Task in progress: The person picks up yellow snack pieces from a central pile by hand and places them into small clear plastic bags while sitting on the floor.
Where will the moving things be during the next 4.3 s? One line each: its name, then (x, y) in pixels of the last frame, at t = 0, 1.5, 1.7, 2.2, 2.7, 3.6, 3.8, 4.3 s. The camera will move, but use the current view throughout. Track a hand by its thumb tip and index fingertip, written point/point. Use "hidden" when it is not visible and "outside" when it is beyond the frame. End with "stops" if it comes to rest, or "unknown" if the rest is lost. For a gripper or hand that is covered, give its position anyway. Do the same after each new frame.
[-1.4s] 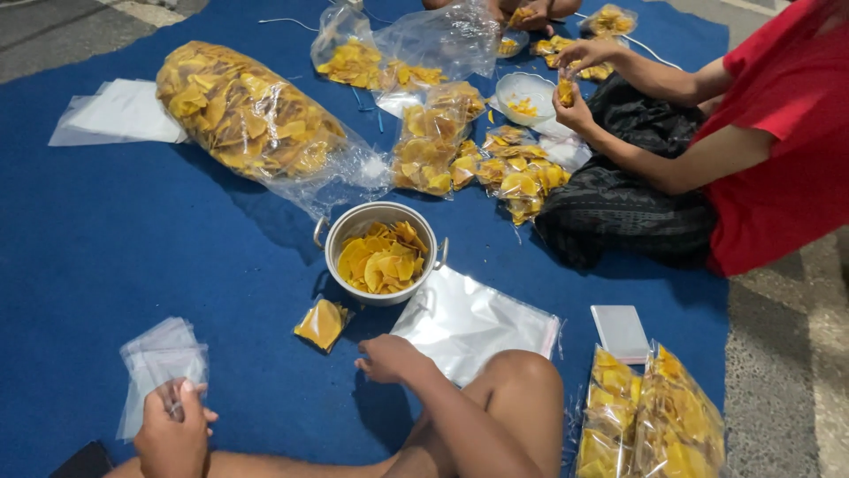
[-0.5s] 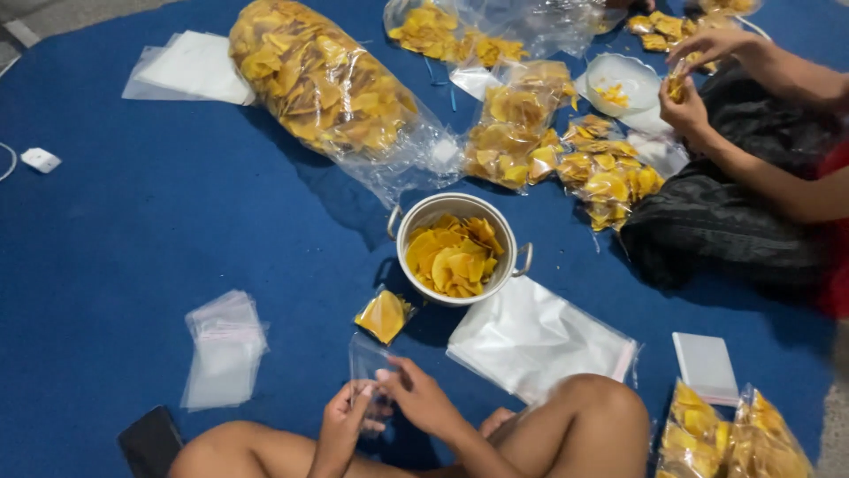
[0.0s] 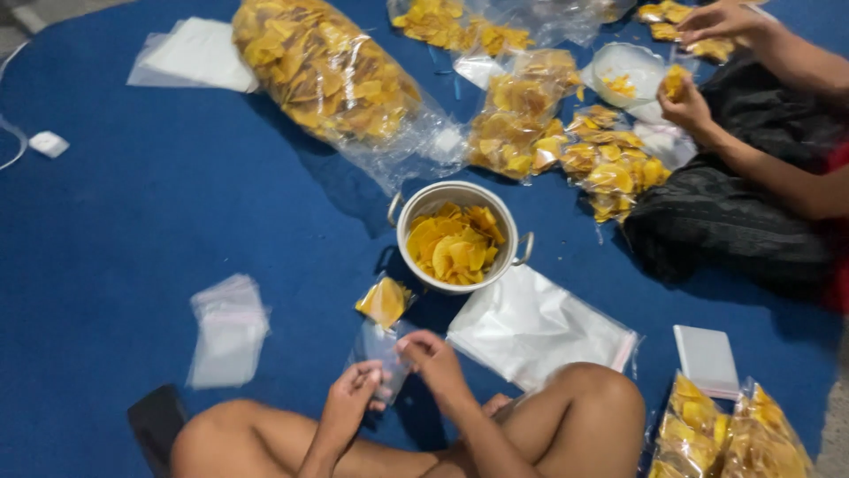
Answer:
small clear plastic bag: (381, 358) (398, 379) (394, 380) (392, 383) (418, 365) (350, 364) (349, 355) (349, 356)
right hand: (401, 343)/(401, 343) (385, 368)/(395, 359) (393, 365)/(396, 363) (394, 377)/(405, 383) (421, 357)/(417, 362) (419, 357)/(408, 365) (445, 305)/(438, 309) (441, 251)/(436, 238)

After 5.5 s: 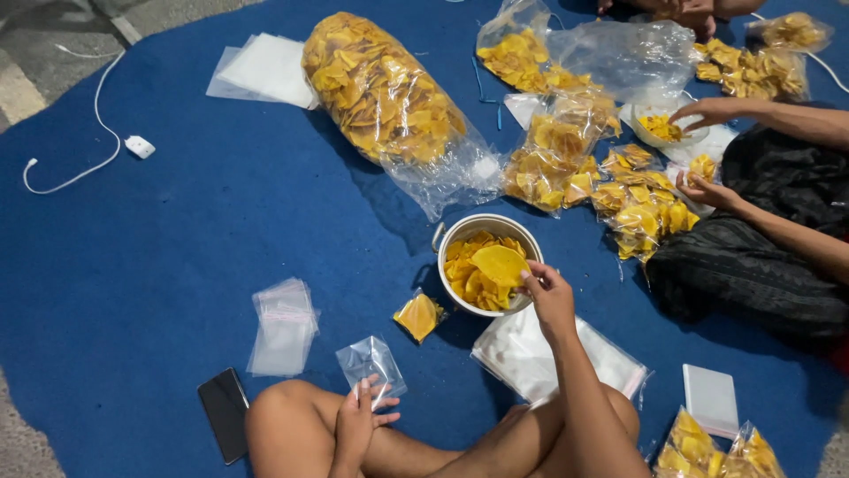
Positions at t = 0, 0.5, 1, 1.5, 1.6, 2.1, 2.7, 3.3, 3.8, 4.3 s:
small clear plastic bag: (370, 370) (374, 369) (389, 343) (442, 319) (442, 320) (467, 333) (471, 346) (472, 350) (477, 351) (480, 357)
large oval yellow chip: (500, 264) (522, 290) (501, 349) (508, 372) (509, 372) (489, 359) (488, 351) (490, 356) stops
left hand: (365, 380)/(376, 375) (367, 377)/(380, 372) (382, 353)/(398, 344) (450, 344)/(453, 320) (455, 345)/(459, 321) (478, 357)/(490, 370) (495, 370)/(501, 383) (494, 374)/(504, 367) (501, 383)/(504, 369) (501, 394)/(500, 371)
right hand: (524, 272)/(524, 262) (538, 305)/(534, 300) (527, 364)/(521, 366) (524, 400)/(525, 403) (522, 400)/(524, 402) (507, 401)/(515, 382) (514, 385)/(520, 359) (534, 381)/(532, 362) (523, 392)/(525, 377) (520, 395)/(529, 368)

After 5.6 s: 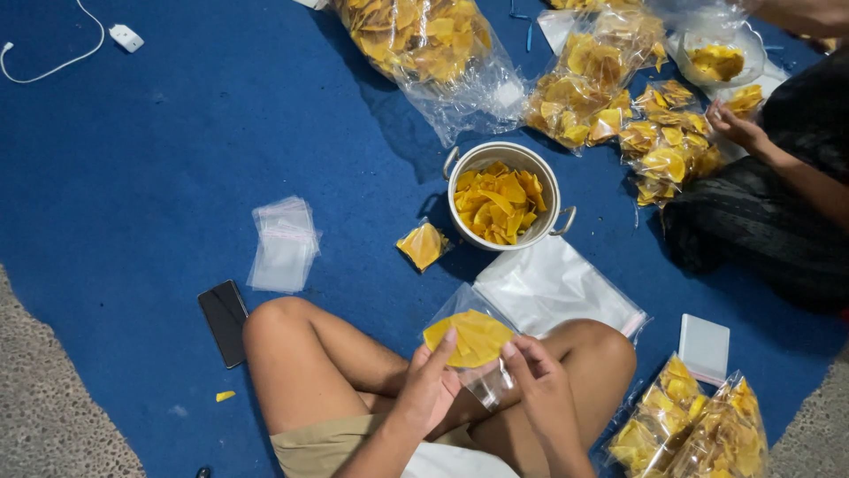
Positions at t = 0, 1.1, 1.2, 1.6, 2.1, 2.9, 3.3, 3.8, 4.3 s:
small clear plastic bag: (475, 345) (482, 345) (467, 347) (422, 372) (387, 379) (377, 351) (383, 354) (400, 361) (431, 387)
large oval yellow chip: (468, 339) (480, 350) (468, 347) (422, 368) (387, 377) (376, 352) (383, 354) (398, 357) (424, 375)
yellow chip piece: hidden hidden hidden hidden hidden hidden hidden (552, 387) (502, 439)
left hand: (453, 333)/(474, 320) (423, 354)/(457, 357) (420, 351)/(462, 358) (395, 344)/(435, 334) (354, 351)/(401, 342) (385, 328)/(425, 331) unknown
right hand: (508, 348)/(501, 346) (490, 363)/(490, 363) (480, 375)/(472, 374) (437, 396)/(432, 392) (539, 254)/(536, 243) (517, 240)/(519, 231) (528, 237)/(521, 233) (579, 409)/(584, 394) (514, 459)/(522, 456)

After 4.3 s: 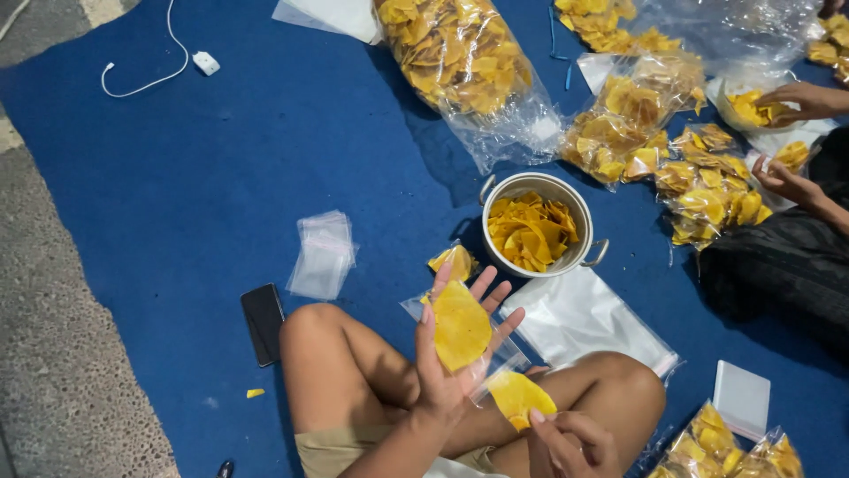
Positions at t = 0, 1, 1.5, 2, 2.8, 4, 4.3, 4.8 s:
small clear plastic bag: (463, 336) (476, 352) (467, 349) (471, 354) (464, 354) (464, 373) (452, 361) (464, 356)
large oval yellow chip: (458, 325) (473, 338) (466, 336) (467, 342) (460, 343) (460, 363) (447, 357) (462, 354)
yellow chip piece: (521, 398) (489, 368) hidden hidden hidden hidden hidden hidden
left hand: (427, 307)/(452, 260) (456, 340)/(466, 278) (432, 330)/(473, 284) (423, 331)/(476, 288) (421, 332)/(510, 313) (448, 345)/(506, 349) (431, 337)/(470, 325) (435, 348)/(477, 341)
right hand: (531, 419)/(539, 411) (513, 412)/(507, 389) (483, 414)/(483, 374) (486, 415)/(493, 380) (472, 420)/(482, 368) (471, 407)/(463, 378) (489, 419)/(504, 397) (493, 389)/(488, 371)

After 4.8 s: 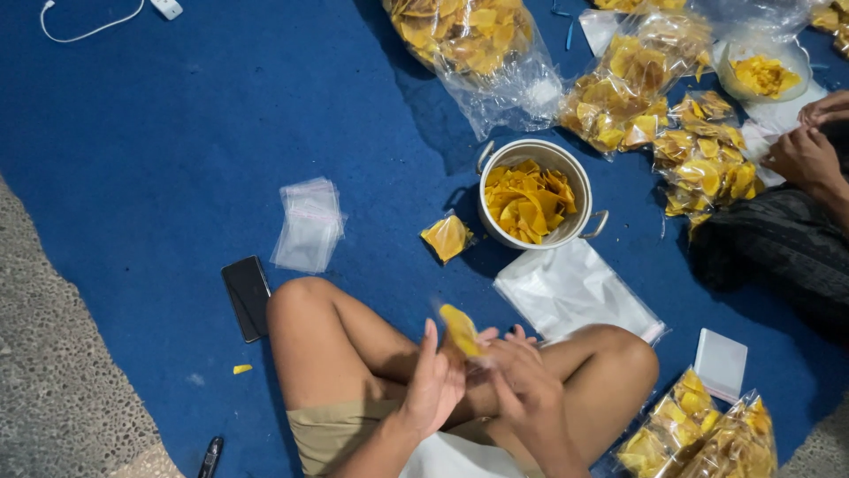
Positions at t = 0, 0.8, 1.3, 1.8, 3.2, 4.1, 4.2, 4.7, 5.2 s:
small clear plastic bag: (462, 333) (489, 349) (484, 361) (486, 367) (480, 368) (348, 339) (355, 348) (378, 341) (382, 338)
left hand: (432, 325)/(474, 317) (484, 354)/(477, 345) (463, 360)/(476, 335) (463, 351)/(472, 351) (467, 364)/(484, 344) (333, 319)/(356, 324) (345, 321)/(367, 331) (370, 317)/(385, 323) (373, 315)/(385, 321)
right hand: (491, 366)/(487, 347) (497, 361)/(500, 342) (538, 365)/(543, 347) (519, 374)/(518, 367) (510, 381)/(492, 358) (591, 240)/(579, 242) (588, 234)/(580, 217) (550, 198)/(539, 189) (576, 194)/(569, 190)

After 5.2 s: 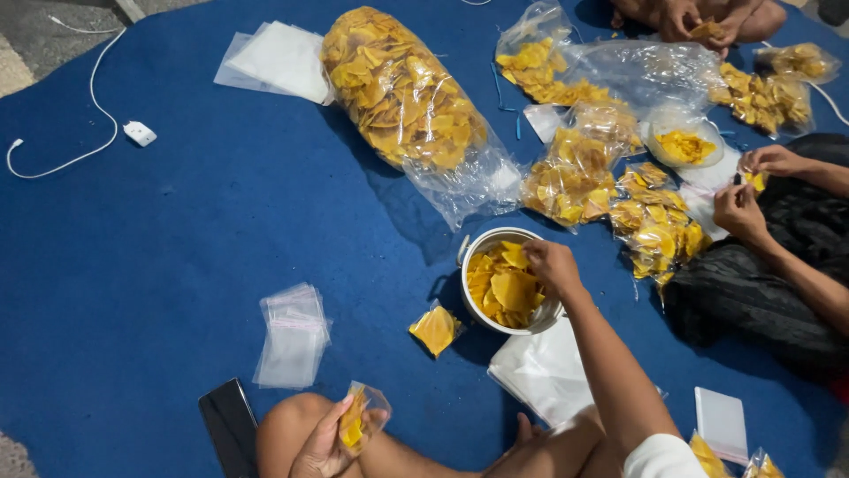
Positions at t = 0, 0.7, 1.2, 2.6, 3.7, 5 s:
small clear plastic bag: (362, 418) (379, 405) (488, 439) (470, 454) (509, 470) (509, 455)
small bunch of yellow chips: (516, 255) (544, 316) (580, 435) (608, 453) (516, 461) (525, 446)
left hand: (351, 395)/(363, 399) (357, 389)/(373, 383) (461, 427)/(487, 413) (432, 421)/(464, 408) (461, 432)/(513, 425) (460, 439)/(494, 411)
right hand: (528, 253)/(521, 250) (557, 324)/(556, 320) (602, 445)/(599, 432) (632, 474)/(626, 464) (542, 470)/(532, 451) outside/(504, 444)

